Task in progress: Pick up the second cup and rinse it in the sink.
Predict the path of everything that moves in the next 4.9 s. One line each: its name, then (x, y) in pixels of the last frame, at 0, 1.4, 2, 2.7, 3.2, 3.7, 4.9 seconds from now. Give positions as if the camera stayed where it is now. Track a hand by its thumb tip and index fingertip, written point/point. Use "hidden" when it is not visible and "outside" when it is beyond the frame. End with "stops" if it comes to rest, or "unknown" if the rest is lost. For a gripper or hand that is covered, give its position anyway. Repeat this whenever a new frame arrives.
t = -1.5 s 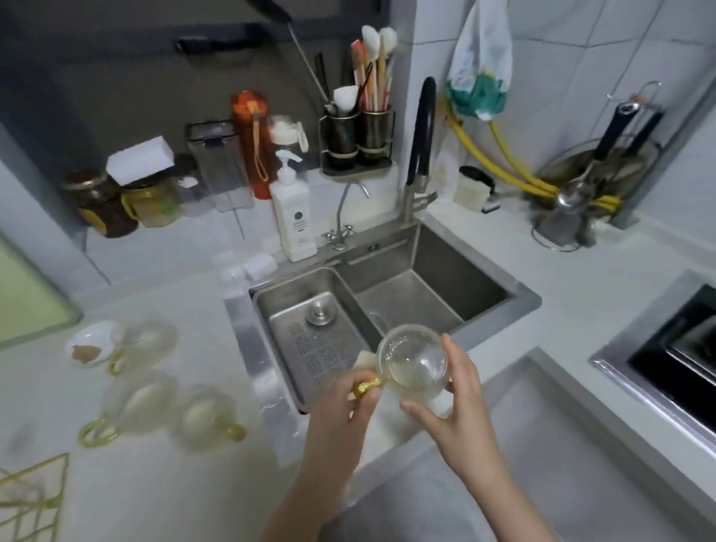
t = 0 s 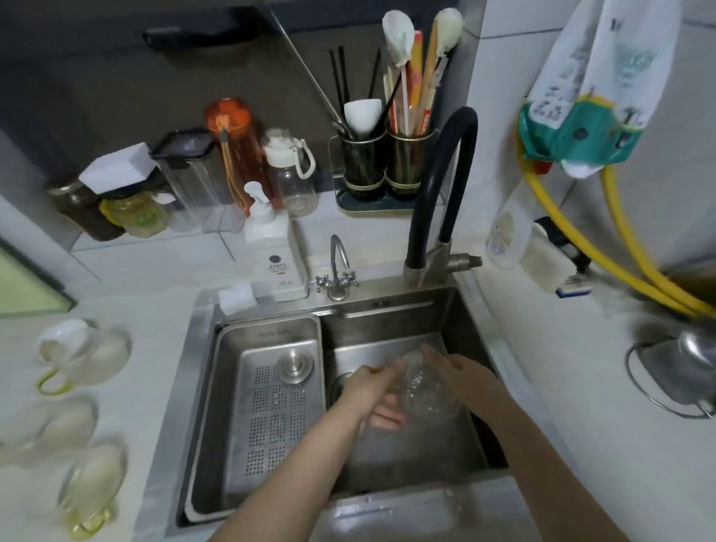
textured glass cup with gold handle: (427, 387) (422, 304) (418, 310) (410, 320) (399, 329) (397, 320) (403, 321)
left hand: (406, 357)/(399, 381) (395, 315)/(392, 311) (393, 321)/(388, 317) (396, 298)/(380, 303) (393, 290)/(396, 299) (390, 291)/(381, 286) (384, 297)/(396, 289)
right hand: (424, 344)/(429, 373) (476, 262)/(472, 264) (477, 264)/(476, 267) (405, 326)/(399, 327) (387, 342)/(382, 350) (387, 299)/(375, 311) (386, 327)/(381, 325)

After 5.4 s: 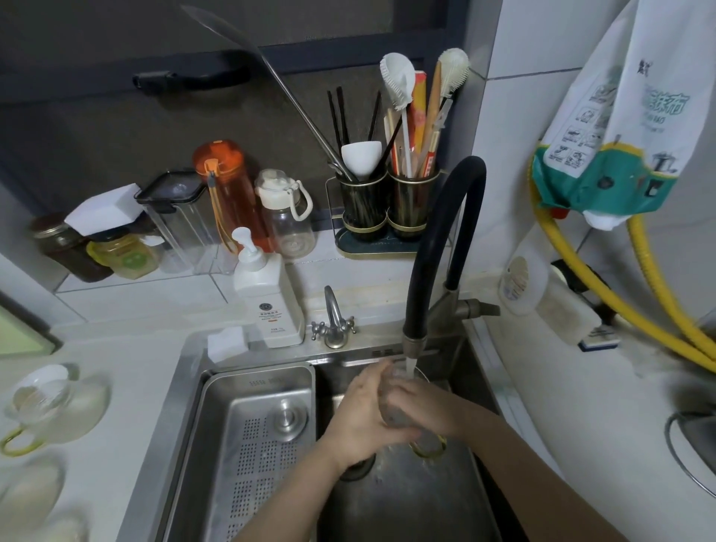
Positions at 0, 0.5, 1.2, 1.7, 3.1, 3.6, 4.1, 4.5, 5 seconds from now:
textured glass cup with gold handle: (405, 402) (405, 393) (404, 394) (401, 395) (401, 390) (391, 411) (402, 392) (405, 394) (389, 391)
left hand: (429, 438)/(398, 356) (424, 427)/(389, 352) (419, 428)/(392, 352) (411, 431)/(392, 355) (396, 364)/(396, 364) (370, 350)/(403, 380) (397, 368)/(384, 350) (423, 427)/(402, 357) (406, 382)/(378, 342)
right hand: (386, 389)/(377, 389) (384, 390)/(374, 384) (378, 394)/(363, 389) (378, 408)/(377, 427) (406, 373)/(383, 375) (384, 394)/(370, 397) (391, 378)/(378, 388) (398, 370)/(388, 382) (398, 364)/(385, 367)

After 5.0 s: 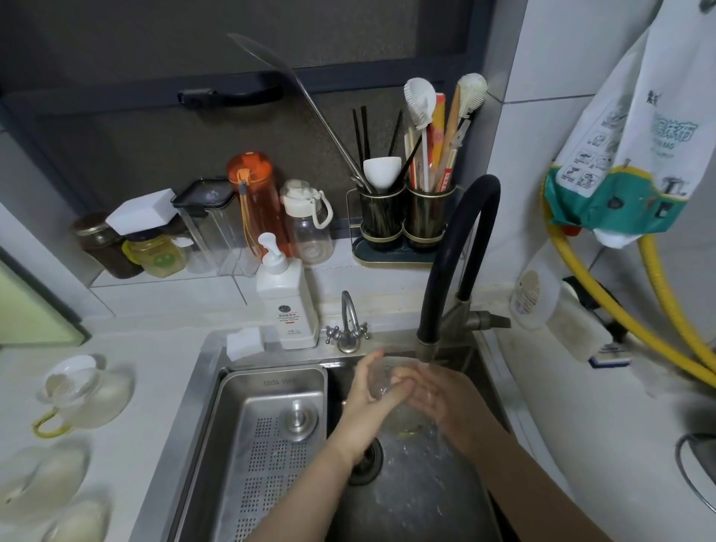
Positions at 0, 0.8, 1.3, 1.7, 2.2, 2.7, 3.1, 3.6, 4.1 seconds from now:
textured glass cup with gold handle: (401, 392) (396, 396) (387, 408) (407, 409) (418, 410) (419, 412) (427, 420) (437, 415) (438, 384)
left hand: (418, 384)/(392, 346) (381, 349)/(393, 366) (372, 359)/(397, 389) (415, 406)/(417, 397) (371, 387)/(383, 396) (396, 379)/(401, 380) (390, 387)/(389, 403) (402, 385)/(396, 394) (409, 395)/(403, 395)
right hand: (410, 366)/(397, 369) (382, 394)/(365, 397) (397, 421)/(394, 432) (409, 381)/(396, 397) (416, 388)/(420, 370) (425, 429)/(432, 382) (429, 377)/(420, 391) (447, 401)/(447, 368) (460, 374)/(460, 348)

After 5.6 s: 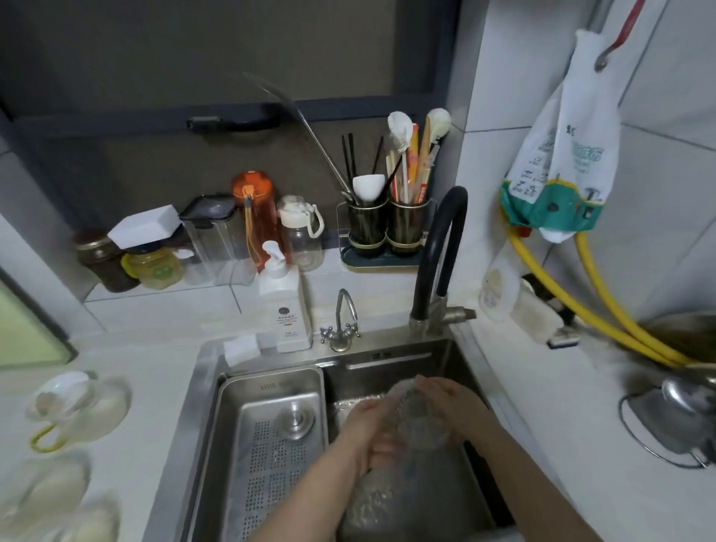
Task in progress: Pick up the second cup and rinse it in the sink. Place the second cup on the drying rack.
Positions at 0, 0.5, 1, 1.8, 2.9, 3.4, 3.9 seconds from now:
textured glass cup with gold handle: (418, 415) (410, 448) (404, 457) outside outside outside outside
left hand: (403, 393)/(400, 408) (382, 418)/(391, 444) (387, 453)/(376, 425) outside outside outside outside
right hand: (417, 372)/(415, 388) (399, 398)/(415, 411) (409, 458)/(416, 430) outside/(195, 530) outside outside outside

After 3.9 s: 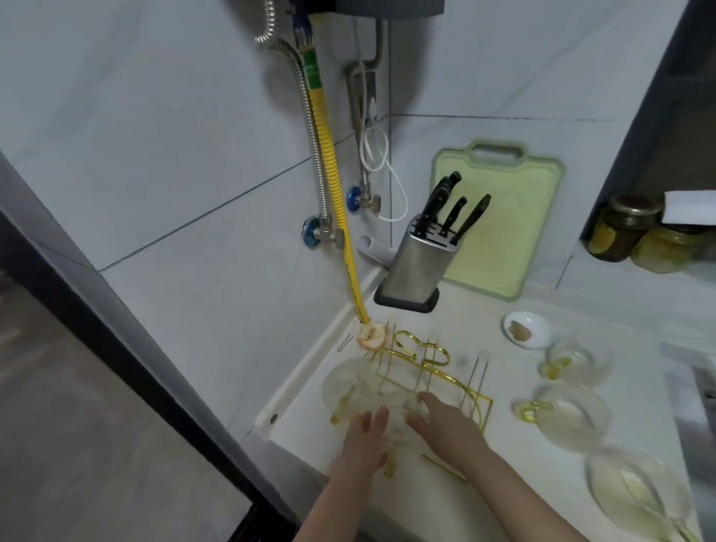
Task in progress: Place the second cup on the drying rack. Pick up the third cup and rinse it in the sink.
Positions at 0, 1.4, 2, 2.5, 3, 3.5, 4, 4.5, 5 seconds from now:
textured glass cup with gold handle: (638, 493) (631, 492) (644, 494) outside outside outside outside outside outside
left hand: (386, 405)/(383, 415) (622, 534)/(599, 469) (689, 540)/(635, 461) outside outside outside outside outside outside
right hand: (405, 410)/(414, 389) outside outside outside outside outside outside outside outside

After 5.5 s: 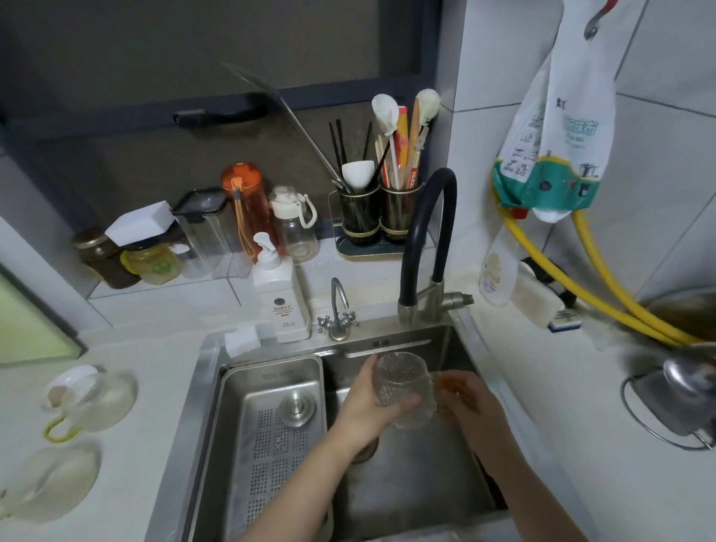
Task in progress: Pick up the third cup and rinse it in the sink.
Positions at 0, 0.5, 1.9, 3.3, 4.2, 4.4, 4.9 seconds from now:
textured glass cup with gold handle: (404, 390) (410, 362) (413, 345) (401, 366) (396, 370) (391, 373) (395, 361)
left hand: (421, 402)/(388, 355) (432, 374)/(394, 334) (434, 359)/(398, 322) (400, 372)/(391, 336) (395, 348)/(397, 337) (376, 341)/(378, 336) (399, 359)/(377, 327)
right hand: (438, 394)/(436, 382) (465, 326)/(463, 325) (478, 298)/(472, 302) (419, 358)/(409, 338) (392, 355)/(391, 339) (387, 357)/(384, 353) (399, 340)/(389, 347)

